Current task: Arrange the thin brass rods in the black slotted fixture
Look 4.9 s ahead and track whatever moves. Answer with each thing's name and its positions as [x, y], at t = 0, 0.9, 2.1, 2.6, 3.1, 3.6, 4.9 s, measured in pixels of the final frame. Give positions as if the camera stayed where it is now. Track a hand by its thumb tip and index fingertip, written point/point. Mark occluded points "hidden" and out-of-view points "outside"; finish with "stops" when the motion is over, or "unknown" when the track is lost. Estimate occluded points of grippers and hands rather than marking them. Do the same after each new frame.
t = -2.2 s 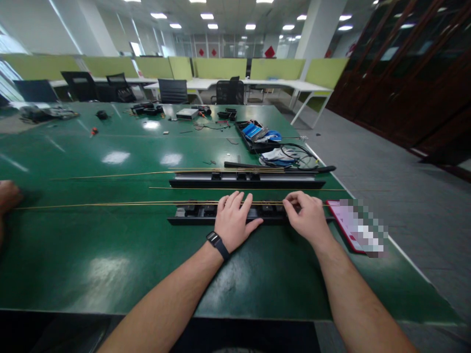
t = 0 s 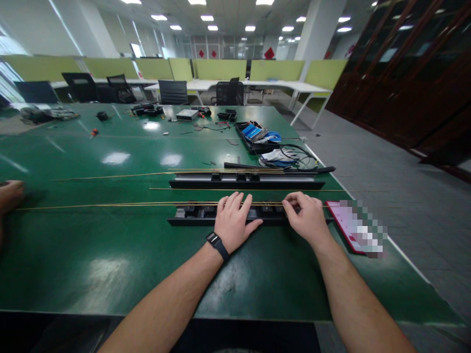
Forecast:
thin brass rod: [245, 203] [248, 203] [255, 203] [256, 203] [258, 203] [262, 203] [265, 203]

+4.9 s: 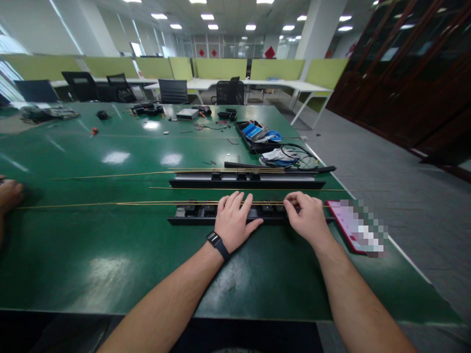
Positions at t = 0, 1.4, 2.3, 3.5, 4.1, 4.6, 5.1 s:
thin brass rod: [265, 203] [271, 204] [275, 204] [281, 204] [284, 204] stops

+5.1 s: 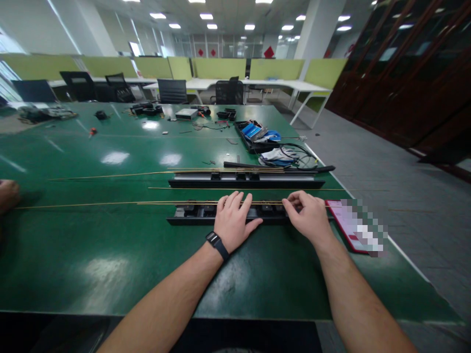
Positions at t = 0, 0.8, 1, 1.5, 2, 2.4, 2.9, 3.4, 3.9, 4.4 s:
thin brass rod: [286, 203] [288, 203] [288, 203] [291, 203] [291, 203] [294, 204] [294, 204] [298, 205] stops

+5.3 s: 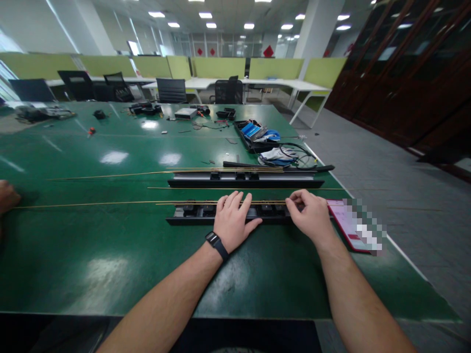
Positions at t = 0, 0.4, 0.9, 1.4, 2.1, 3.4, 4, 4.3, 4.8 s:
thin brass rod: [304, 204] [304, 204] [307, 204] [308, 205] [310, 204] [312, 204] [316, 204] stops

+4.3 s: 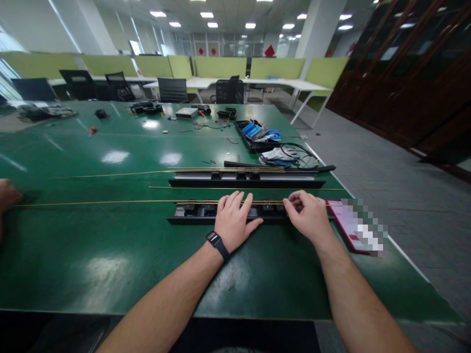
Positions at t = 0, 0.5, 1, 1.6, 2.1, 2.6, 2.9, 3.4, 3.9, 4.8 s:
thin brass rod: [316, 204] [320, 205] [320, 204] [322, 205] [323, 204] [326, 204] [331, 204] stops
right hand: [285, 200]/[290, 202] [290, 200]/[295, 202] [285, 200]/[290, 203] [289, 200]/[293, 202] [286, 200]/[292, 203] [288, 200]/[293, 203] [295, 200]/[298, 202] [287, 200]/[292, 204] stops

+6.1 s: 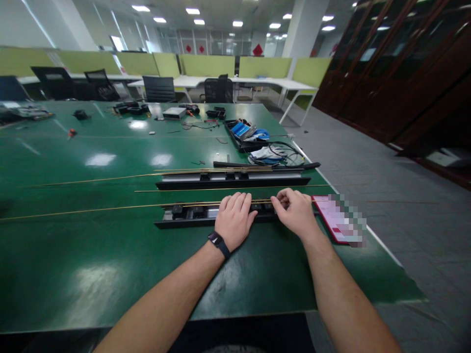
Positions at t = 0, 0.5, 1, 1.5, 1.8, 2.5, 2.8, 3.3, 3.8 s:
thin brass rod: [311, 200] [310, 200] [309, 201] [309, 201] [308, 201] [302, 202] [298, 201] [293, 201] [284, 201]
right hand: [272, 198]/[278, 201] [273, 198]/[278, 199] [272, 198]/[278, 199] [273, 198]/[281, 199] [273, 197]/[277, 199] [274, 196]/[278, 198] [278, 195]/[279, 196] [283, 194]/[282, 195] [286, 193]/[284, 193]

